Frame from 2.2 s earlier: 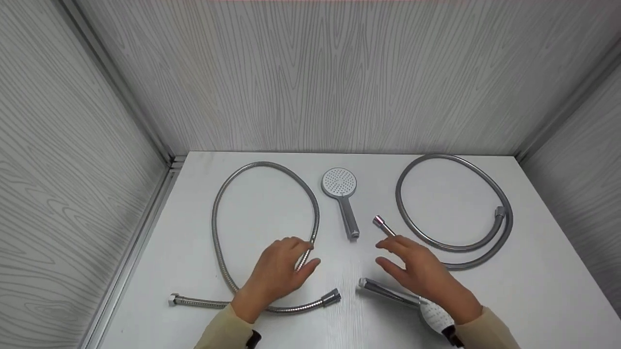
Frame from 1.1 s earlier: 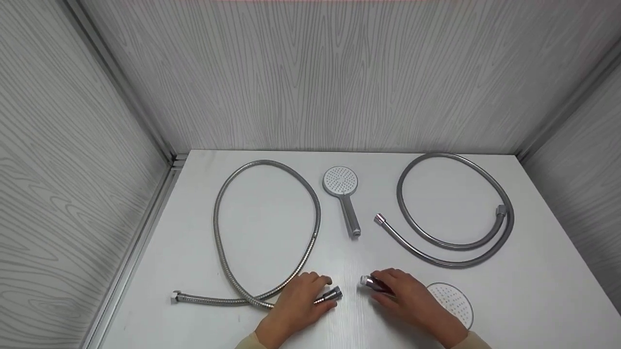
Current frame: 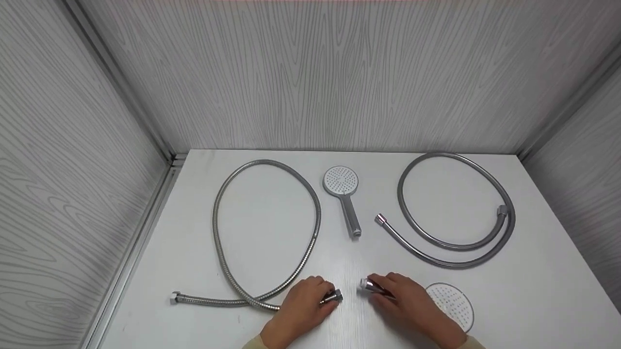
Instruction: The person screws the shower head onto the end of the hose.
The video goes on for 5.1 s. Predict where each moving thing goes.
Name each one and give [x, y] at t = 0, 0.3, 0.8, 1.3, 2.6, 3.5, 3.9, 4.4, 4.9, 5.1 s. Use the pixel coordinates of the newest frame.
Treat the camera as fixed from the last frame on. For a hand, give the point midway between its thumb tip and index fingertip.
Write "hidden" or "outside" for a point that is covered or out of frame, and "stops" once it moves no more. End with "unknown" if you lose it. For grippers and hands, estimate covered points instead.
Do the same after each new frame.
large chrome shower head: [427, 299] [426, 300] [424, 297] [421, 294] [416, 296] stops
left hand: [330, 293] [331, 290] [334, 292] [338, 287] [342, 293] stops
right hand: [366, 281] [365, 282] [364, 283] [359, 283] [353, 291] stops

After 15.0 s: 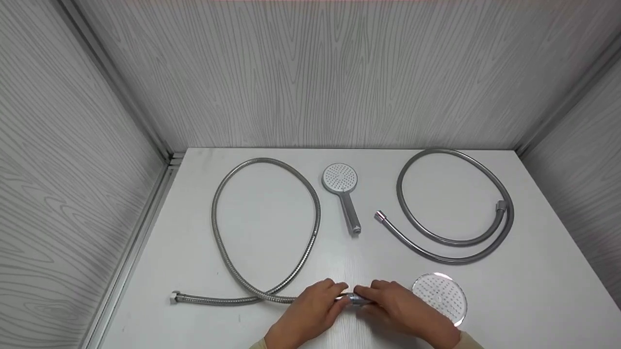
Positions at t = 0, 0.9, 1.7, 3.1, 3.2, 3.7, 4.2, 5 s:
left hand: [344, 290] [342, 297] [344, 298] [342, 302] stops

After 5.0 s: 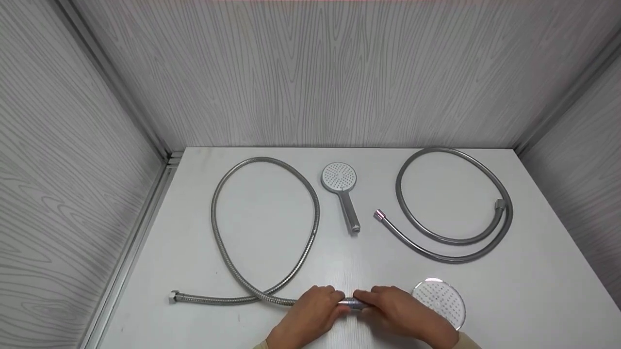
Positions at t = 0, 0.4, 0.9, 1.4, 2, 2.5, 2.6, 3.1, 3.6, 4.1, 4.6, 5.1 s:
large chrome shower head: [415, 301] [414, 301] [413, 302] [411, 301] [410, 302] [409, 302] [409, 302] [402, 302] stops
left hand: [342, 302] [342, 302] [341, 301] [342, 300] [340, 297] [340, 297] [340, 295] [337, 279] [337, 265] [335, 250] [333, 239] [335, 229]
right hand: [354, 298] [353, 299] [353, 299] [352, 298] [351, 296] [351, 298] [350, 298] [355, 285] [358, 275] [364, 260] [367, 248] [371, 236]

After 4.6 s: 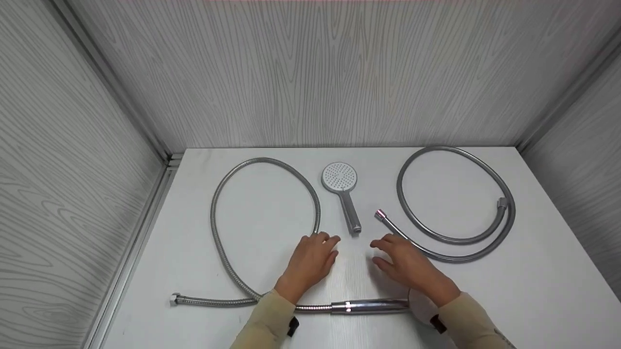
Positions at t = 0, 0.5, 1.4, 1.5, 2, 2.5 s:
left hand: [333, 239] [335, 229] [340, 215] [340, 215] [345, 213] [348, 211]
right hand: [368, 248] [372, 236] [380, 214] [379, 214] [379, 211] [380, 208]

